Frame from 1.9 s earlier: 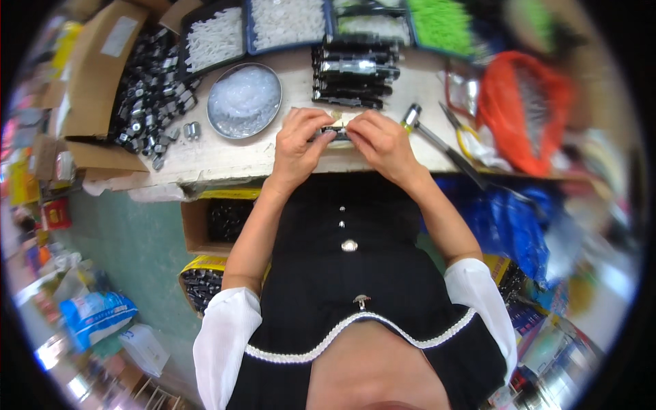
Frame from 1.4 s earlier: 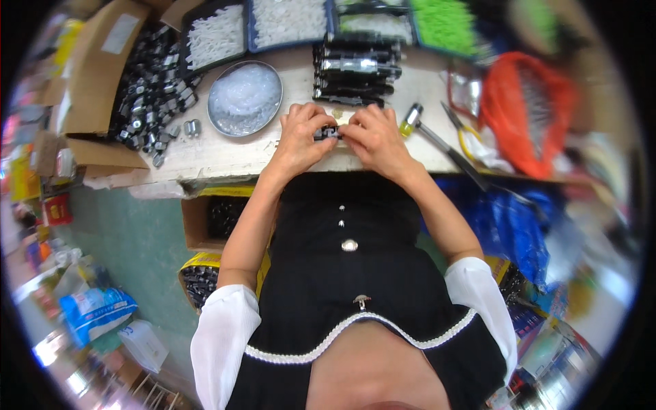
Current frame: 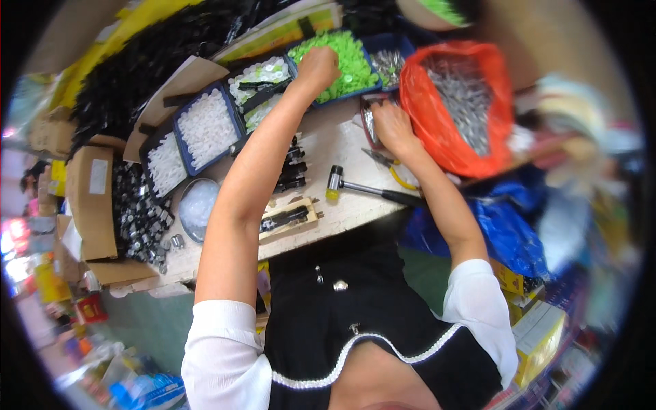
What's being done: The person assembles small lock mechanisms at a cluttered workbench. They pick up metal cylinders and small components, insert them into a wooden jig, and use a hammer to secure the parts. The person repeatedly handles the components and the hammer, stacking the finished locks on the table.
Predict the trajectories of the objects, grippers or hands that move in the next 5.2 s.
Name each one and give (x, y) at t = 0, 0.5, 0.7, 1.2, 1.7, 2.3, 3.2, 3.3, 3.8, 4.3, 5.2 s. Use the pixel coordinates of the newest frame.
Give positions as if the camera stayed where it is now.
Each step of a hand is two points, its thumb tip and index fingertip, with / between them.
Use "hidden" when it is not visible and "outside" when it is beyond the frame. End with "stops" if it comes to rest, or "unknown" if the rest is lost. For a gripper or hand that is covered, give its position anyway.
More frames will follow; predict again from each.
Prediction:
small green plastic piece: hidden hidden (323, 159) (301, 189) (289, 194) (291, 204) (287, 214) stops
left hand: (335, 72)/(331, 67) (337, 80)/(337, 83) (322, 168)/(326, 155) (299, 200)/(299, 186) (288, 202)/(286, 191) (280, 213)/(280, 206) (275, 224)/(271, 219) (278, 225)/(274, 222) (280, 224)/(276, 221) (284, 221)/(278, 212) (176, 157)/(169, 151)
right hand: (379, 115)/(378, 113) (379, 117)/(374, 109) (349, 141)/(343, 134) (303, 185)/(298, 181) (287, 191)/(282, 188) (287, 198)/(283, 193) (290, 216)/(289, 212) (290, 217)/(292, 214) (289, 221)/(287, 218) (342, 160)/(341, 154) (467, 95)/(473, 80)

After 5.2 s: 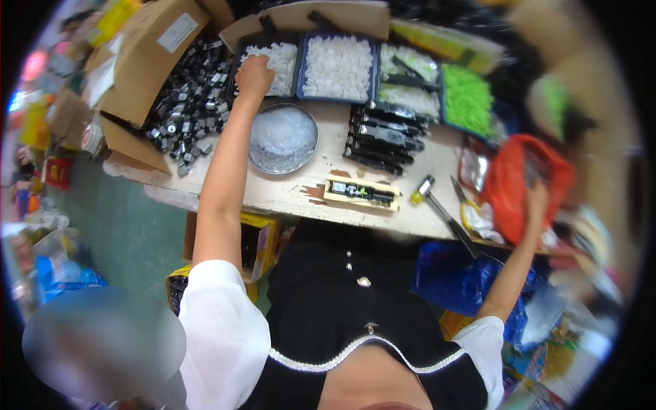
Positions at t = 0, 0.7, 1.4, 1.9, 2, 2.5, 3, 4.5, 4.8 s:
small white plastic pin: hidden (249, 60) (268, 52) (283, 50) (279, 46) (260, 117) (273, 150) (348, 177) (351, 178)
left hand: (271, 70)/(266, 60) (248, 60)/(250, 52) (268, 53)/(267, 53) (288, 54)/(282, 49) (280, 45)/(278, 44) (256, 115)/(255, 111) (271, 157)/(271, 155) (340, 181)/(341, 176) (342, 183)/(345, 178)
right hand: (526, 185)/(535, 176) (531, 190)/(537, 184) (531, 191)/(536, 184) (529, 192)/(535, 185) (529, 193)/(535, 186) (544, 191)/(549, 188) (507, 175)/(510, 167) (370, 191)/(370, 181) (373, 192)/(372, 180)

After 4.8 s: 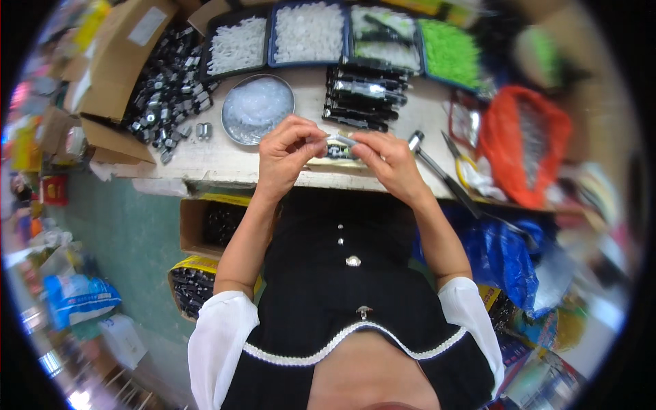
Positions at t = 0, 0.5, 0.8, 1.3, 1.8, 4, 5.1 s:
black lock body: (339, 152) (339, 152) (352, 154) (353, 153) (352, 153) (353, 157) (331, 151)
small white plastic pin: (330, 137) (344, 153) hidden hidden hidden hidden hidden
long metal spring: (346, 141) (355, 154) (370, 155) (365, 154) (362, 153) (364, 158) hidden
black lock cover: hidden hidden hidden hidden hidden (374, 36) (329, 151)
left hand: (321, 144)/(323, 137) (336, 155)/(344, 148) (338, 156)/(342, 140) (342, 158)/(344, 141) (342, 158)/(344, 140) (341, 161)/(344, 157) (323, 162)/(323, 131)
right hand: (355, 149)/(354, 138) (364, 155)/(358, 155) (386, 155)/(385, 156) (379, 154)/(380, 157) (371, 152)/(374, 155) (386, 44)/(382, 28) (347, 162)/(338, 144)

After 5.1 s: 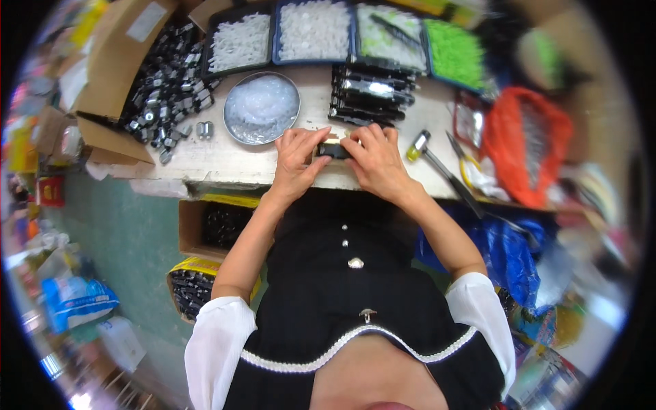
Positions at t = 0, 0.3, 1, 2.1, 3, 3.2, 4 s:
small hammer with yellow face and black handle: (445, 173) (445, 173) (444, 174) (419, 182) (385, 153) (379, 150) (436, 166)
black lock body: (338, 151) (339, 150) (360, 153) (367, 153) (343, 151) (343, 151) (360, 154)
black lock cover: (336, 151) (338, 150) (361, 152) (367, 152) (343, 150) (343, 150) (360, 152)
left hand: (329, 162)/(330, 130) (326, 161)/(335, 135) (318, 154)/(352, 151) (333, 153)/(354, 148) (318, 163)/(314, 127) (310, 172)/(305, 137) (333, 159)/(345, 142)
right hand: (353, 162)/(345, 144) (354, 160)/(348, 142) (432, 163)/(433, 154) (393, 173)/(398, 169) (351, 132)/(358, 133) (343, 138)/(350, 139) (429, 163)/(426, 141)

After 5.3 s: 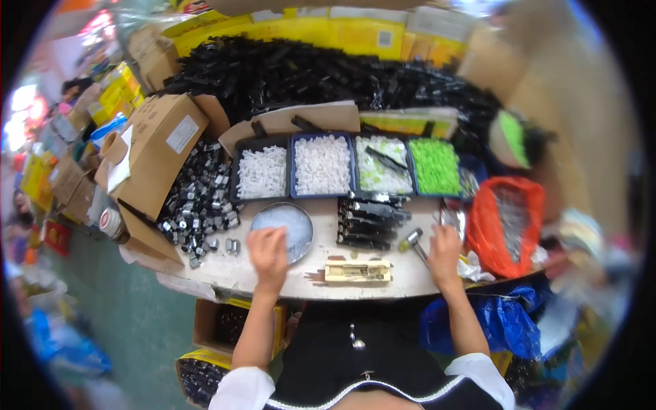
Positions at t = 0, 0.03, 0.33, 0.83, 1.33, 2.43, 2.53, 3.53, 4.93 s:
black plastic lock shell: hidden hidden hidden (382, 82) (395, 135) (380, 174) stops
black lock body: hidden hidden hidden hidden hidden hidden hidden (348, 147) (394, 270)
left hand: (286, 238)/(285, 230) (270, 243)/(267, 235) (217, 267)/(210, 258) (227, 264)/(222, 256) (227, 264)/(221, 256) (226, 263)/(223, 258) (227, 261)/(224, 256) (224, 259)/(221, 254) (239, 245)/(230, 235)
right hand: (434, 241)/(431, 226) (438, 234)/(437, 218) (401, 142)/(395, 128) (384, 81)/(382, 80) (404, 131)/(401, 132) (360, 108)/(361, 104) (358, 104)/(358, 100) (380, 119)/(377, 121) (394, 259)/(390, 254)

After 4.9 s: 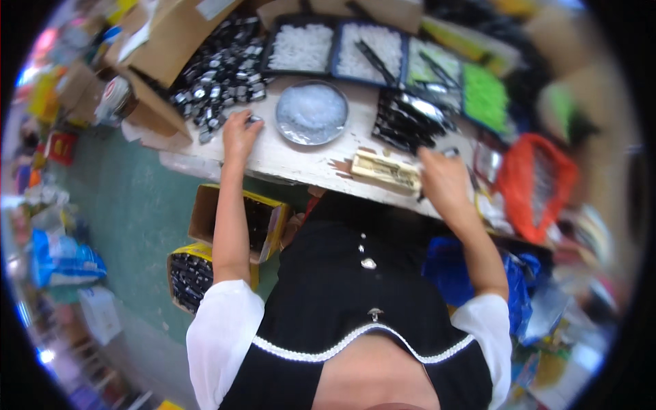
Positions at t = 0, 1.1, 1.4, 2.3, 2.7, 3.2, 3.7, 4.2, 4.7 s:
black lock body: (424, 182) (387, 166) (388, 167) (394, 164) (407, 168) stops
small metal cylinder: (253, 120) (262, 144) (319, 149) (364, 164) (357, 164) (357, 164) (357, 164) (357, 164) hidden
small white plastic cap: hidden hidden hidden hidden hidden hidden hidden (378, 97) (394, 161)
left hand: (259, 124)/(251, 112) (268, 151)/(263, 139) (321, 159)/(321, 145) (359, 163)/(358, 157) (354, 80)/(346, 69) (354, 66)/(350, 61) (351, 59)/(347, 56) (374, 97)/(379, 90) (393, 168)/(397, 150)
right hand: (429, 169)/(426, 163) (367, 178)/(370, 158) (368, 183)/(366, 163) (383, 171)/(384, 164) (469, 172)/(473, 165) (481, 161)/(483, 160) (483, 159)/(482, 156) (481, 154)/(480, 150) (408, 156)/(406, 150)

